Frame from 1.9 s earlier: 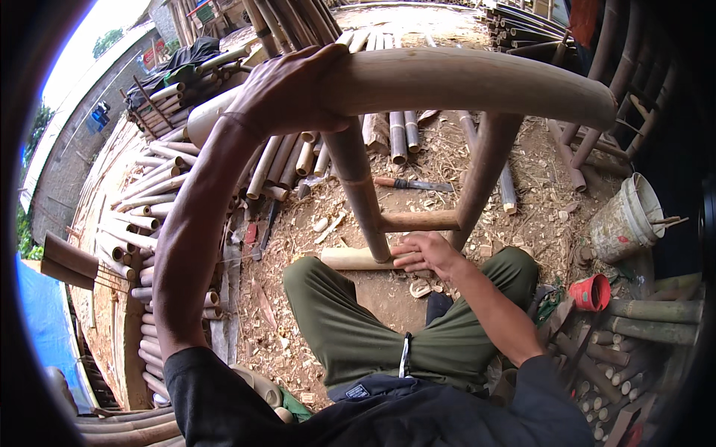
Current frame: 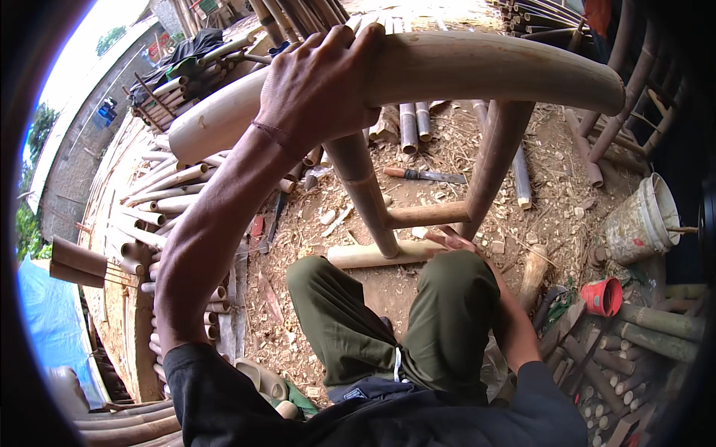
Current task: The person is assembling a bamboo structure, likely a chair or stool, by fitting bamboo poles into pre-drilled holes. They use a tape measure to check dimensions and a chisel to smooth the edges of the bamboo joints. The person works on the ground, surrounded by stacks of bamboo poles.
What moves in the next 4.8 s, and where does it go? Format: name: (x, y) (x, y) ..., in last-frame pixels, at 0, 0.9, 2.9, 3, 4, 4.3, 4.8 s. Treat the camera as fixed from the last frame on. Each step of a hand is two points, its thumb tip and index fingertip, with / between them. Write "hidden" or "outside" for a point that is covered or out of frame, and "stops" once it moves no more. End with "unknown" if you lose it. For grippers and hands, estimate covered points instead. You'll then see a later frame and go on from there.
bamboo frame with crossbars: (426, 215) (423, 222) (381, 263) (371, 267) (375, 256) stops
small round rusty tin: (599, 256) (599, 256) (599, 256) (599, 256) (494, 267) stops
left hand: (359, 95)/(372, 32) (319, 285)/(299, 280) (408, 246)/(398, 238) (415, 261)/(400, 252) (469, 260)/(466, 261) (480, 271)/(479, 263) (483, 268)/(479, 269)
right hand: (446, 231)/(433, 232) (419, 236)/(436, 213) (589, 289)/(595, 283) (586, 280)/(594, 272) (491, 281)/(500, 259) (494, 285)/(507, 262) (528, 311)/(534, 300)

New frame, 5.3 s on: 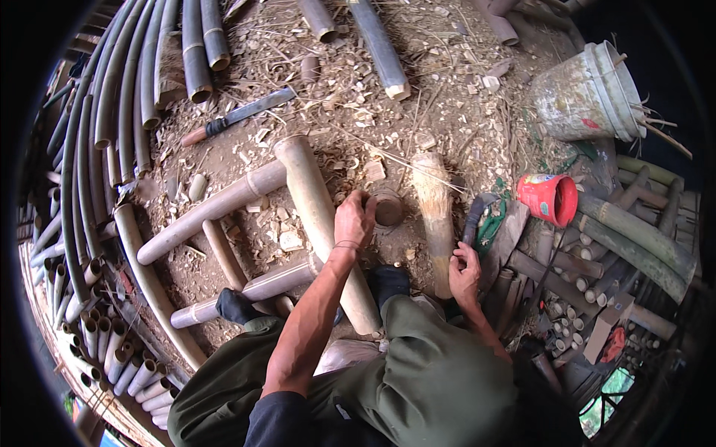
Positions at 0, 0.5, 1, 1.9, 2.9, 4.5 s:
blue-handled chisel: hidden hidden (123, 286) (127, 258) (299, 190) (332, 174)
left hand: (373, 199)/(368, 202) (284, 214)/(286, 212) (288, 259)/(287, 257) (135, 255)/(131, 258) (265, 216)/(256, 210) (323, 210)/(336, 207)
right hand: (454, 259)/(460, 243) (432, 274)/(432, 260) (359, 274)/(364, 256) (427, 254)/(425, 242) (332, 213)/(345, 213) (334, 223)/(343, 212)

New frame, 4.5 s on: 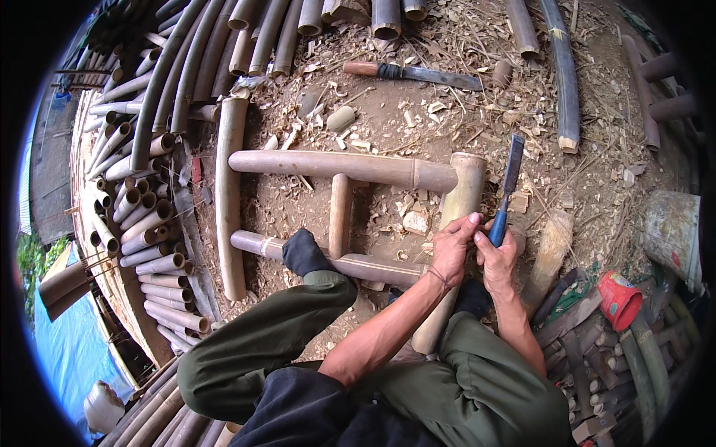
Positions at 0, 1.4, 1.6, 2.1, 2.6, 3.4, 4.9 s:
blue-handled chisel: (507, 193) (507, 191) (501, 194) (480, 195) (493, 196) (491, 192) (539, 217)
left hand: (473, 216)/(480, 218) (457, 184)/(455, 179) (458, 185)/(457, 180) (461, 186)/(459, 181) (460, 193)/(455, 177) (411, 189)/(412, 153) (470, 174)/(464, 169)
right hand: (476, 233)/(485, 226) (498, 225)/(499, 218) (494, 227)/(497, 216) (484, 228)/(496, 203) (492, 227)/(506, 206) (482, 214)/(482, 207) (527, 247)/(528, 237)

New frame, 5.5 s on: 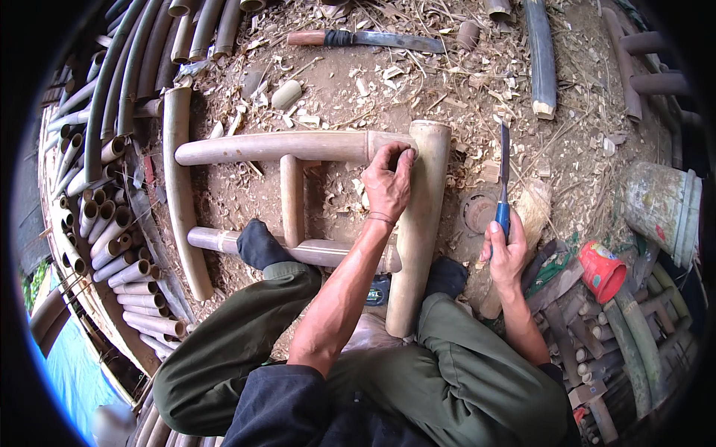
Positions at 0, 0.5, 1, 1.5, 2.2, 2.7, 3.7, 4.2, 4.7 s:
blue-handled chisel: (503, 188) (491, 179) (453, 173) (452, 172) (474, 162) (460, 173) (529, 183) (532, 222) (533, 212)
left hand: (407, 150)/(407, 148) (421, 156)/(418, 150) (427, 158)/(423, 153) (425, 158)/(421, 152) (379, 169)/(372, 127) (432, 189)/(375, 127) (429, 158)/(433, 143) (466, 126)/(462, 129) (429, 120)/(422, 116)
right hand: (492, 223)/(497, 205) (481, 217)/(488, 195) (459, 213)/(467, 180) (458, 210)/(464, 177) (467, 181)/(467, 171) (469, 207)/(480, 178) (519, 213)/(514, 195) (517, 246)/(519, 233) (516, 240)/(520, 224)

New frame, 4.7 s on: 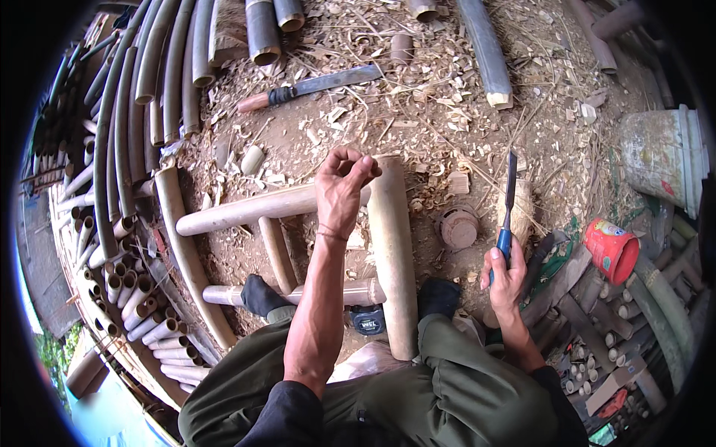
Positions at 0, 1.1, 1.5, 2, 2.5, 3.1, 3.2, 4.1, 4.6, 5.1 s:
blue-handled chisel: (508, 215) (467, 211) (466, 207) (426, 205) (395, 205) (443, 178) (441, 173) (402, 200) (412, 194) (409, 199)
left hand: (367, 158)/(362, 155) (359, 195)/(355, 191) (375, 190)/(372, 187) (376, 191)/(373, 187) (380, 192)/(375, 188) (352, 199)/(333, 168) (351, 206)/(338, 169) (404, 224)/(333, 188) (400, 220)/(337, 182) (386, 188)/(381, 186)
right hand: (494, 249)/(497, 231) (461, 250)/(464, 229) (459, 248)/(462, 227) (433, 244)/(440, 211) (417, 237)/(418, 208) (440, 204)/(446, 185) (430, 201)/(444, 178) (421, 233)/(423, 203) stops

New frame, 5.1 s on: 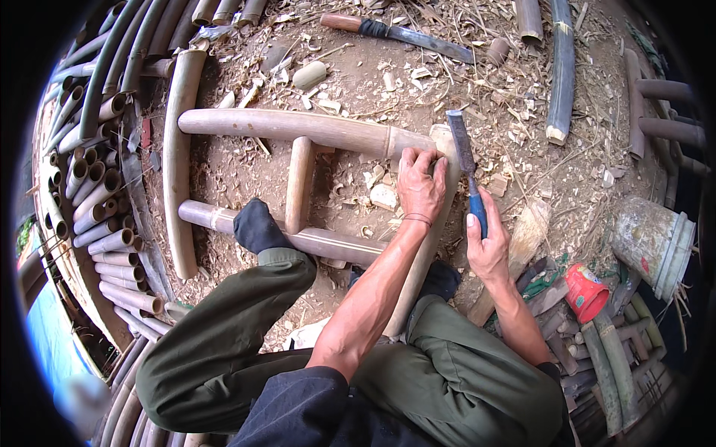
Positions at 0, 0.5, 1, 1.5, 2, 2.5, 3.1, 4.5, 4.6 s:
blue-handled chisel: (470, 179) (476, 175) (469, 174) (474, 182) (459, 181) (489, 199) (473, 175) (524, 181) (527, 186)
left hand: (442, 161)/(437, 156) (439, 162)/(435, 156) (437, 168)/(432, 157) (451, 200)/(407, 159) (452, 198)/(407, 158) (451, 196)/(405, 156) (451, 197)/(407, 158) (480, 214)/(472, 210) (481, 211)/(472, 208)
right hand: (472, 215)/(481, 190) (472, 209)/(484, 180) (471, 210)/(481, 182) (470, 217)/(484, 190) (461, 214)/(475, 188) (471, 222)/(489, 197) (469, 210)/(484, 181) (518, 204)/(517, 197) (519, 208)/(517, 201)

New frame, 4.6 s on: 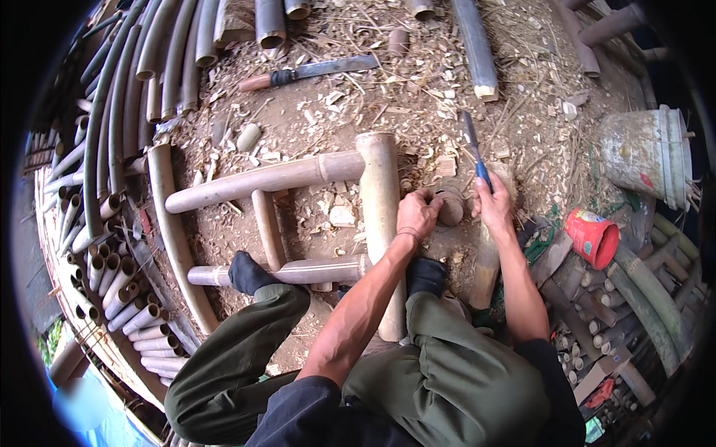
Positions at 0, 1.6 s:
blue-handled chisel: (477, 154) (130, 198)
left hand: (438, 198)/(431, 197) (186, 274)/(191, 277)
right hand: (475, 179)/(473, 173) (136, 187)/(127, 188)

